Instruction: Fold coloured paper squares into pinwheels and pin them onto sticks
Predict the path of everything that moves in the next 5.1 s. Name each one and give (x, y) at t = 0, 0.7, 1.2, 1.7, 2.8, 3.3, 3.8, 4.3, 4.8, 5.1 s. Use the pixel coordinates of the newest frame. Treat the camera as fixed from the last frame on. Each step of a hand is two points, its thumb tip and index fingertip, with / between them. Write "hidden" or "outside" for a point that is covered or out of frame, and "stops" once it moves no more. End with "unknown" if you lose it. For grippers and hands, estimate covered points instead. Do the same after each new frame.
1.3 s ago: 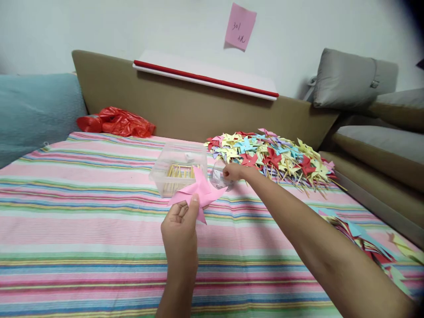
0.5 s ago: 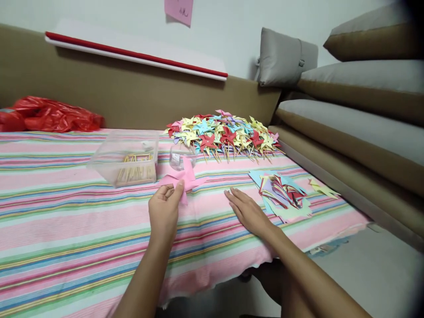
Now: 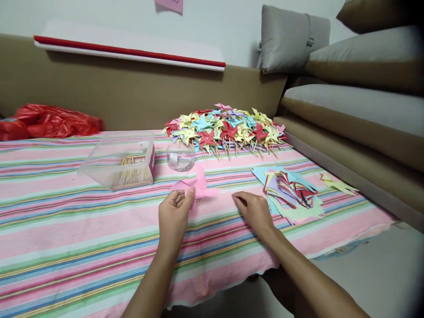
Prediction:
pink paper pinwheel: (195, 187) (209, 192) (211, 193) (213, 192) (216, 192) (218, 194) (209, 188) (222, 168) (237, 169) (236, 170)
small metal pin: hidden hidden hidden hidden hidden hidden hidden (221, 168) (237, 170) (236, 171)
left hand: (196, 189)/(189, 200) (210, 195)/(206, 207) (212, 197)/(210, 205) (213, 198)/(211, 203) (214, 198)/(212, 201) (214, 200)/(214, 199) (206, 193)/(202, 197) (129, 159)/(131, 160) (133, 168)/(127, 168) (133, 171)/(127, 171)
right hand: (235, 198)/(230, 199) (218, 199)/(214, 203) (218, 199)/(214, 200) (217, 198)/(216, 200) (217, 196)/(220, 184) (218, 196)/(216, 198) (213, 188)/(215, 195) (222, 166)/(222, 167) (240, 168)/(234, 166) (239, 169)/(233, 166)

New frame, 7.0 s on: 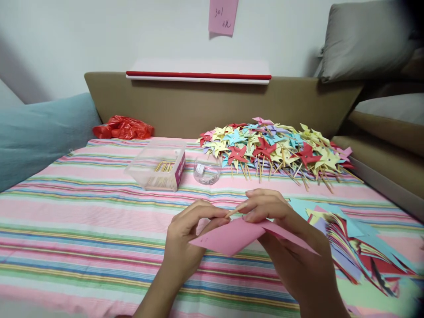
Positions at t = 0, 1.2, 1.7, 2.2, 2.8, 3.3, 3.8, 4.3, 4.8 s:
pink paper pinwheel: (246, 235) (248, 226) (244, 219) (245, 213) (248, 208) (251, 196) (280, 198) (279, 201) (279, 201)
thin wooden stick: (231, 214) (234, 214) hidden hidden hidden hidden (278, 220) stops
left hand: (226, 219)/(231, 218) (225, 220)/(231, 218) (222, 218)/(229, 223) (218, 217)/(226, 219) (219, 218)/(228, 216) (245, 216)/(246, 220) (237, 264)/(228, 279) (233, 261)/(226, 270) (221, 247)/(213, 265)
right hand: (251, 224)/(248, 224) (251, 216)/(250, 219) (251, 213)/(250, 213) (247, 210)/(247, 208) (245, 207)/(240, 203) (257, 198)/(259, 190) (284, 201)/(288, 189) (257, 226)/(258, 237) (242, 230)/(243, 243)

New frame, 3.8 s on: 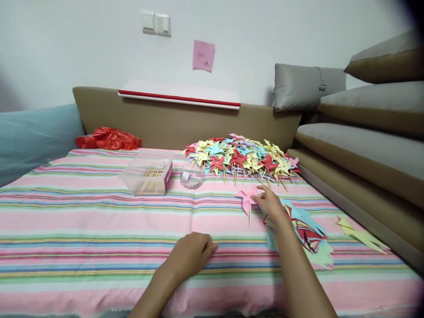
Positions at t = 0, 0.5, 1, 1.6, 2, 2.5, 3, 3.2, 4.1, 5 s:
left hand: (215, 246)/(209, 259) (213, 247)/(208, 257) (203, 234)/(197, 249) (180, 213)/(160, 187) (175, 211)/(152, 186) (179, 213)/(157, 185) (174, 211)/(152, 184) (174, 211)/(152, 183) (172, 206)/(151, 181) (220, 145)/(213, 144)
right hand: (252, 198)/(255, 190) (231, 217)/(232, 227) (219, 219)/(220, 231) (217, 214)/(234, 189) (217, 211)/(237, 186) (219, 212)/(236, 186) (224, 211)/(240, 185) (224, 211)/(240, 185) (226, 207)/(243, 185) (283, 148)/(283, 150)

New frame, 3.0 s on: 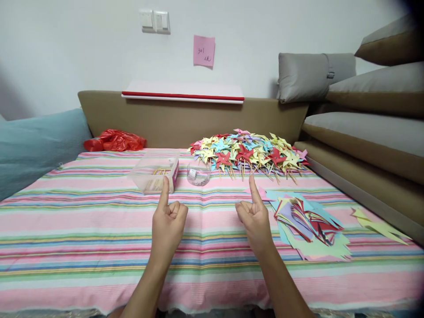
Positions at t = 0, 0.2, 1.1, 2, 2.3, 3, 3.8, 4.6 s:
large bunch of colourful pinwheels: (248, 153) (248, 153) (248, 153) (248, 153) (245, 145) stops
left hand: (186, 206)/(162, 180) (185, 206)/(162, 180) (184, 201)/(161, 178) (226, 139)/(218, 140) unknown
right hand: (235, 204)/(250, 178) (236, 204)/(250, 178) (237, 200)/(252, 178) (292, 139)/(291, 142) (302, 148)/(303, 151) (305, 155)/(303, 158) (294, 150)/(287, 154) unknown

